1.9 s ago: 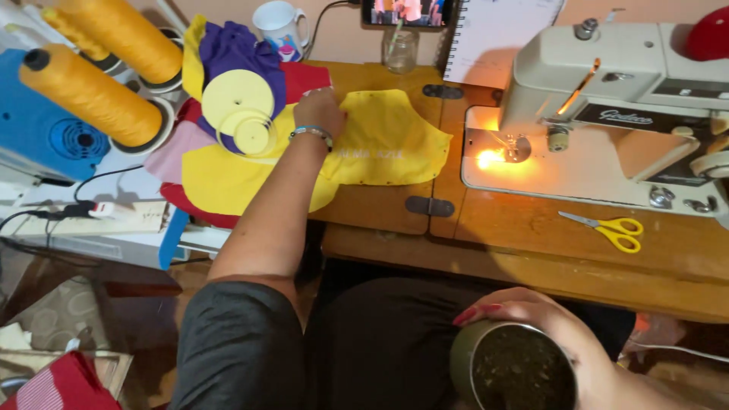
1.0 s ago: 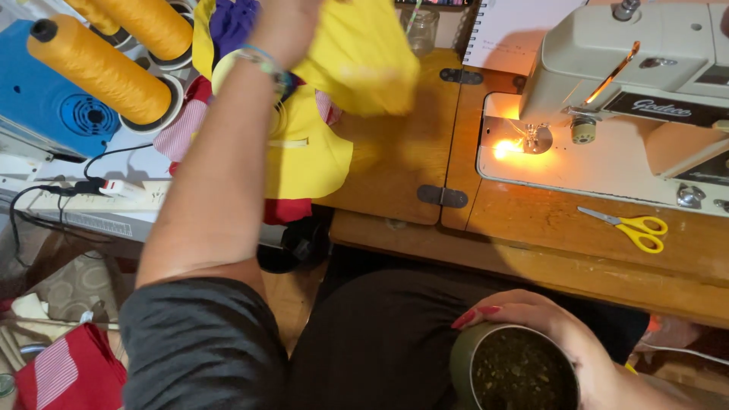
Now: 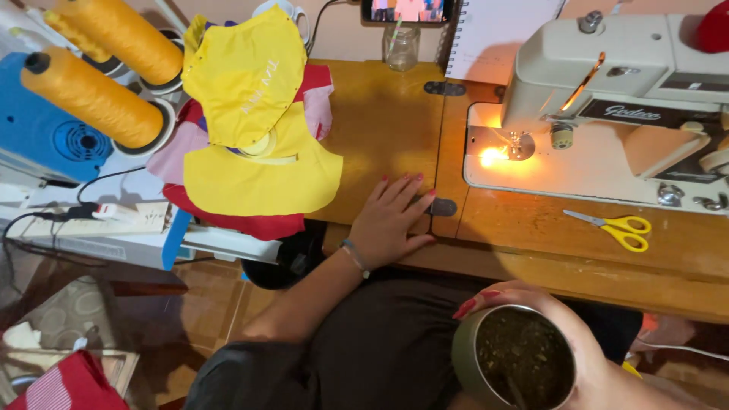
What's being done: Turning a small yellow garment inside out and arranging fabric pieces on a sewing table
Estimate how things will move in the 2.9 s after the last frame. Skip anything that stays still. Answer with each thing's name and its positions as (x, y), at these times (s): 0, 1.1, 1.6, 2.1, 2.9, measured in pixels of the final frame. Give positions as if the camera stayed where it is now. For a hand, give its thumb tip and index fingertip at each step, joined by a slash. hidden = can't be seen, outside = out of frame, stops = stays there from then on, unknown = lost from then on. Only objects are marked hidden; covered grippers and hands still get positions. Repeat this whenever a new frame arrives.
green mate cup: (515, 356) (511, 343) (515, 341) (507, 335) (495, 328)
right hand: (554, 402)/(495, 302) (541, 384)/(487, 293) (537, 384)/(489, 292) (528, 378)/(480, 290) (511, 365)/(469, 286)

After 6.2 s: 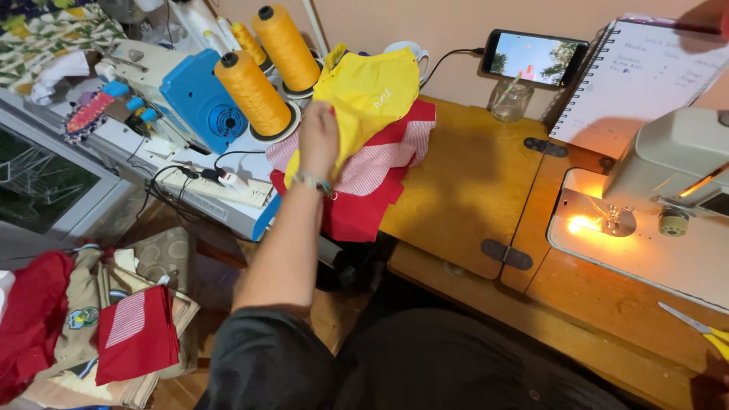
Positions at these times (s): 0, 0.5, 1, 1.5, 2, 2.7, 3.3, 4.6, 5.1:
plain yellow fabric piece: (339, 139) (401, 135) (533, 272) (541, 267) stops
small roll of pale yellow ribbon: (360, 160) (360, 160) (360, 160) (360, 160) (367, 157) (373, 172) (372, 185) (393, 196) (408, 204)
left hand: (327, 111)/(332, 111) (494, 141)/(473, 153) (525, 282)/(539, 242) (359, 175)/(354, 173) (360, 166)/(360, 168) (488, 242)/(486, 241) (535, 301)/(535, 295) (413, 196)/(409, 187) (427, 205)/(428, 192)

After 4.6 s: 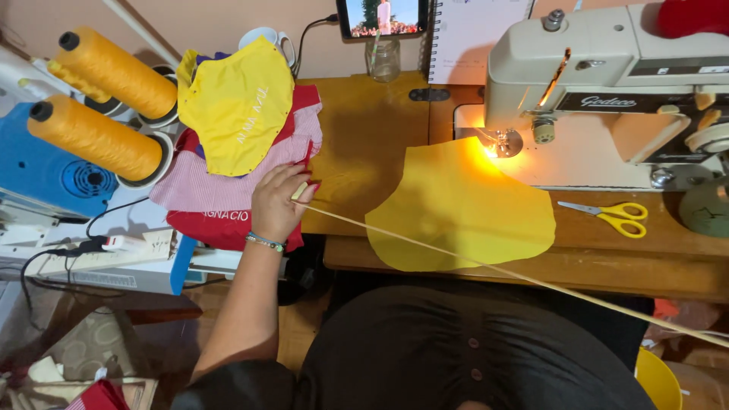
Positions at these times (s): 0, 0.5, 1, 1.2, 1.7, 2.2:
small roll of pale yellow ribbon: (300, 191) (318, 195) stops
left hand: (317, 185)/(310, 177) (335, 188)/(331, 175) (376, 228)/(379, 189) (438, 238)/(439, 194) (449, 239)/(452, 195) (443, 245)/(449, 201)

